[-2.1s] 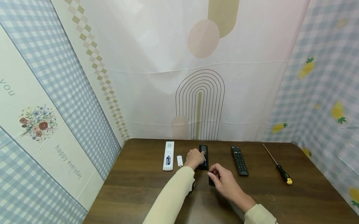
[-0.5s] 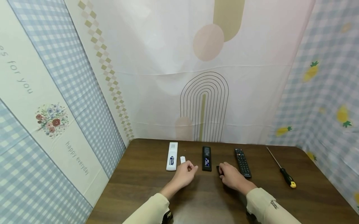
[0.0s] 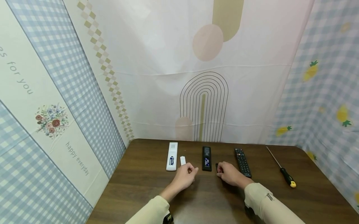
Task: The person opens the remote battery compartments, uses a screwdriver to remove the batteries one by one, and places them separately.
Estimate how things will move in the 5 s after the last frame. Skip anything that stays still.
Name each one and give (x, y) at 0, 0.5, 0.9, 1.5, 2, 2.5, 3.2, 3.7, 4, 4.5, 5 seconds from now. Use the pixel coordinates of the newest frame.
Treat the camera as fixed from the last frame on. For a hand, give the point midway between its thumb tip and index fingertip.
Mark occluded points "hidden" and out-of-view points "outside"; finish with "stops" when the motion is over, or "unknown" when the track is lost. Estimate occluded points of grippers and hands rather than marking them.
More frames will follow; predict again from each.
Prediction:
black remote with white label: (243, 162) (243, 162) (243, 162) (243, 162) (243, 162) (243, 162) (242, 161) (240, 163) (240, 163) (240, 160) (228, 164)
left hand: (198, 171) (198, 172) (198, 172) (198, 174) (204, 172) (232, 163) (251, 163) (246, 165) (244, 163) (242, 157) (232, 165)
right hand: (220, 174) (220, 174) (220, 172) (234, 171) (246, 177) (253, 178) (256, 180) (254, 181) (254, 181) (253, 181) (248, 178)

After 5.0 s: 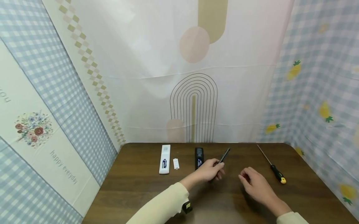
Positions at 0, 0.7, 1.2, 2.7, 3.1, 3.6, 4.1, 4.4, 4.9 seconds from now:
black remote with white label: (220, 164) (200, 175) (203, 167) (206, 165) (206, 168) (207, 169) (205, 168) stops
short black battery cover: hidden (195, 187) (206, 179) (208, 175) (208, 179) (209, 180) stops
left hand: (225, 164) (205, 172) (206, 160) (209, 159) (211, 163) (212, 164) (209, 164) stops
right hand: (240, 177) (237, 177) (219, 175) (208, 173) (209, 174) (209, 174) (207, 175) stops

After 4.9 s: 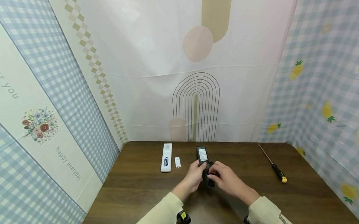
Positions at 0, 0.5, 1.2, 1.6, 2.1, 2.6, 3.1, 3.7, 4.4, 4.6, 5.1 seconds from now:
black remote with white label: (205, 166) (201, 167) (207, 165) (214, 163) (227, 162) (236, 164) (238, 161) stops
short black battery cover: (211, 179) (218, 177) (229, 182) (239, 182) (244, 181) (245, 181) (246, 181) (245, 180) (245, 176) (245, 173) (249, 174)
left hand: (209, 162) (203, 161) (209, 159) (214, 156) (229, 155) (236, 159) (239, 157) (237, 160) (236, 161) (235, 166) (209, 180)
right hand: (209, 175) (219, 172) (230, 176) (239, 175) (245, 175) (246, 175) (248, 175) (246, 176) (245, 172) (244, 170) (249, 174)

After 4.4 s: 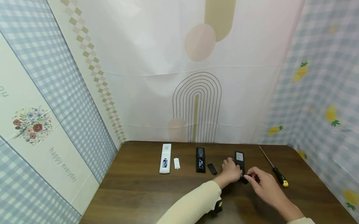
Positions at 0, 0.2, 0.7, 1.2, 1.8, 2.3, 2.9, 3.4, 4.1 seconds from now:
short black battery cover: (246, 179) (247, 177) (250, 177) (256, 178) (250, 178) stops
left hand: (236, 163) (236, 169) (209, 183) (199, 182) (193, 177) (190, 175) (184, 172) (178, 171) (168, 161)
right hand: (246, 176) (245, 173) (250, 177) (255, 177) (249, 179) (248, 177) (250, 174) (254, 177) (254, 176)

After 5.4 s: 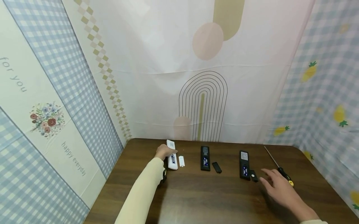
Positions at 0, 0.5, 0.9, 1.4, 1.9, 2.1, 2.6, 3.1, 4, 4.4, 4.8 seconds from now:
black and yellow screwdriver: (279, 167) (279, 167) (279, 167) (279, 167) (279, 167) (279, 167) (280, 164) (281, 160) (236, 157) (219, 160) (217, 161)
left hand: (174, 152) (173, 152) (172, 152) (169, 150) (168, 152) (168, 152) (167, 154) (168, 153) (189, 152) (204, 149) (202, 149)
right hand: (261, 173) (261, 174) (262, 173) (270, 168) (277, 168) (277, 169) unknown

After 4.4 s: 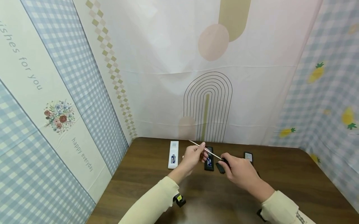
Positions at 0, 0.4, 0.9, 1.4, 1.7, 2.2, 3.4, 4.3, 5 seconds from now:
black and yellow screwdriver: (222, 159) (220, 160) (222, 161) (225, 159) (233, 160) (238, 161) (238, 165) stops
left hand: (208, 148) (206, 149) (202, 152) (193, 151) (178, 147) (173, 148) (178, 154) (172, 150) (182, 153)
right hand: (222, 161) (220, 164) (226, 168) (230, 166) (236, 166) (242, 168) (242, 172) stops

